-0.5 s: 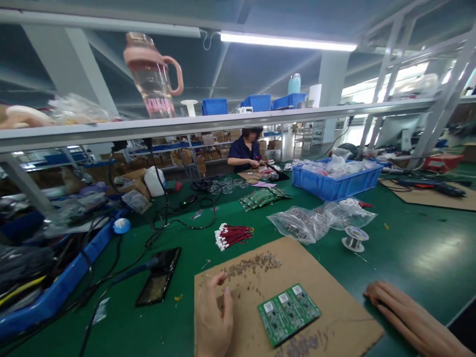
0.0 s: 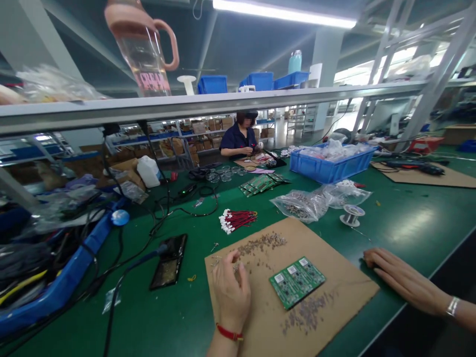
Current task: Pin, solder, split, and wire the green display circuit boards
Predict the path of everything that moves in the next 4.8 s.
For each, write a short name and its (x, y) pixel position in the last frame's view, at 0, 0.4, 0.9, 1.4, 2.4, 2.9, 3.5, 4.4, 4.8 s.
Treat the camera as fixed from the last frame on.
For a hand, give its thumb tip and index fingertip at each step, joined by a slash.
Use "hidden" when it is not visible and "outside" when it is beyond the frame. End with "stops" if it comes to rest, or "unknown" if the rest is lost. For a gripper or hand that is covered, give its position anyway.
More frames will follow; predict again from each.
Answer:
green display circuit board panel: (297, 282) (297, 282) (297, 282) (297, 282) (297, 282) (297, 282) (294, 286) (302, 269) (302, 269)
left hand: (240, 265)/(239, 254) (239, 262)/(234, 251) (230, 261)/(224, 252) (235, 265)/(229, 257) (354, 317)/(361, 329) (250, 248)/(249, 251) (242, 248)/(240, 251) (236, 265)/(243, 260) (243, 259)/(239, 269)
right hand: (377, 271)/(363, 262) (372, 275)/(369, 271) (375, 276)/(370, 270) (378, 276)/(367, 264) (365, 314)/(381, 322) (352, 245)/(336, 235) (304, 301)/(276, 269) (286, 242)/(276, 258) (285, 243)/(275, 260)

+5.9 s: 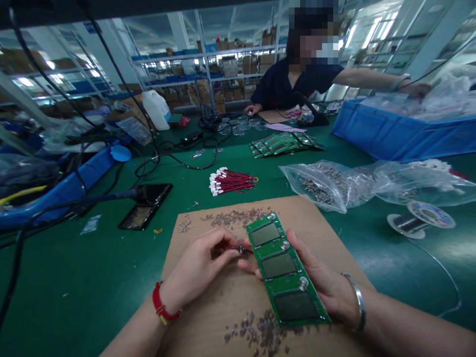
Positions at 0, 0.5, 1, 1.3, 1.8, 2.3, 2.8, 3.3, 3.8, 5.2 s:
green display circuit board panel: (283, 270) (281, 265) (284, 266) (281, 267) (283, 263) (272, 296) (276, 291) stops
small bunch of metal spring pins: (242, 250) (245, 246) (245, 246) (246, 246) (238, 237) (231, 229) (224, 225) (232, 228) (232, 234) (231, 230)
left hand: (237, 249)/(237, 252) (242, 246)/(243, 258) (241, 244)/(245, 243) (242, 246)/(244, 252) (216, 226)/(219, 241) (229, 233)/(229, 231) (221, 228)/(225, 234) (231, 231)/(233, 230) (230, 232)/(237, 242) (227, 233)/(228, 229)
right hand: (281, 229)/(249, 245) (285, 232)/(255, 239) (286, 235)/(257, 242) (287, 238)/(258, 240) (292, 252)/(257, 236) (260, 325)/(246, 255) (224, 226)/(229, 224) (234, 230)/(231, 220) (237, 238)/(233, 223) (233, 233)/(233, 229)

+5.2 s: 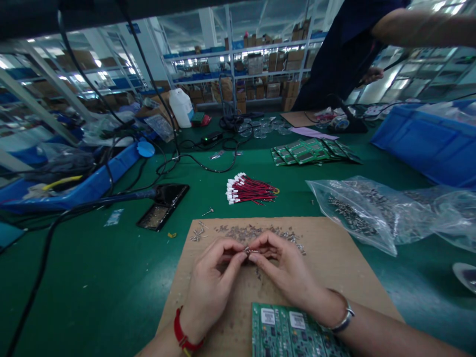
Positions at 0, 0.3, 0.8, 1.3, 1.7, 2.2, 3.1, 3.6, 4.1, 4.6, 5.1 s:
left hand: (243, 255)/(245, 250) (244, 251)/(240, 248) (243, 254)/(244, 257) (237, 248)/(244, 239) (245, 258)/(243, 259) (249, 263)/(249, 266) (247, 253)/(248, 258) (244, 250)/(244, 267) (251, 254)/(245, 258) (248, 252)/(244, 261) (249, 254)/(244, 255)
right hand: (250, 255)/(249, 251) (251, 254)/(250, 253) (253, 252)/(251, 252) (252, 248)/(252, 247) (249, 260)/(246, 248) (249, 256)/(252, 261) (248, 257)/(250, 244) (247, 257)/(246, 247) stops

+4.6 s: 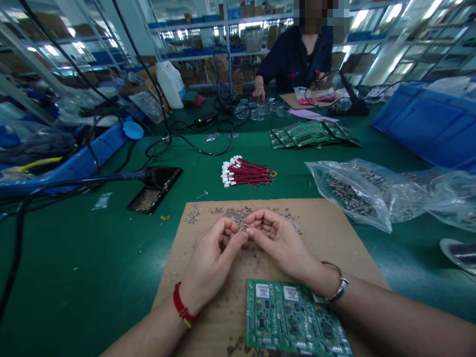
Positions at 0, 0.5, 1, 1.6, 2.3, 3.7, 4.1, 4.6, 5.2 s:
left hand: (243, 232)/(240, 241) (244, 234)/(240, 234) (244, 234)/(244, 238) (244, 236)/(239, 229) (238, 229)/(241, 248) (245, 235)/(246, 241) (245, 232)/(249, 250) (250, 239)/(243, 233) (242, 235)/(244, 246)

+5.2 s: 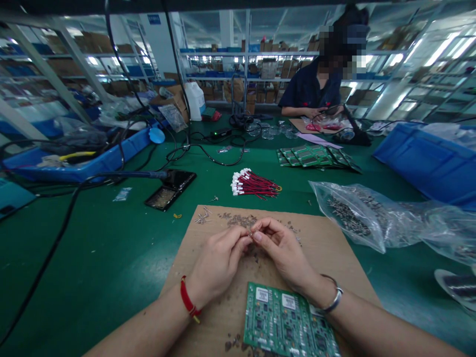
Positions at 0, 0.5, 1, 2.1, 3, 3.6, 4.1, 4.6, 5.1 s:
green display circuit board panel: (289, 323) (289, 323) (289, 323) (287, 323) (310, 301) (301, 319) (312, 276) (302, 284) (299, 285)
small bunch of metal spring pins: (251, 234) (251, 234) (254, 236) hidden (262, 255) (265, 260) hidden hidden hidden
left hand: (250, 238)/(250, 248) (251, 240)/(249, 245) (249, 235)/(253, 256) (232, 220)/(237, 216) (259, 258)/(266, 258) (260, 256)/(265, 254) (256, 242)/(255, 246) (272, 266)/(283, 265) (272, 270)/(284, 269)
right hand: (254, 234)/(253, 232) (254, 235)/(257, 231) (256, 233)/(260, 230) (274, 334)/(262, 267) (316, 272)/(279, 282) (313, 312)/(273, 261) (331, 261)/(292, 250) (318, 273)/(288, 268) (314, 278)/(285, 270)

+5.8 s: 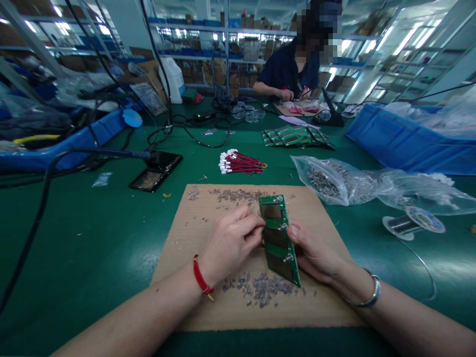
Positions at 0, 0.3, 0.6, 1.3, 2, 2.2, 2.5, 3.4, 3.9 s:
green display circuit board panel: (278, 239) (281, 236) (283, 227) (281, 221) (281, 224) (282, 225) (281, 225) (278, 229) (296, 225)
left hand: (260, 225)/(267, 227) (261, 224)/(268, 226) (239, 205)/(239, 201) (256, 222)/(262, 220) (260, 232)/(265, 234) (259, 232)/(265, 236) (259, 233)/(265, 237) (259, 235)/(264, 238) (233, 197)/(237, 200)
right hand: (286, 229)/(264, 223) (287, 223)/(267, 226) (295, 214)/(273, 213) (297, 212)/(273, 205) (295, 217)/(273, 213) (295, 217)/(275, 214) (295, 218)/(275, 214) (290, 225)/(269, 213) (295, 260)/(278, 200)

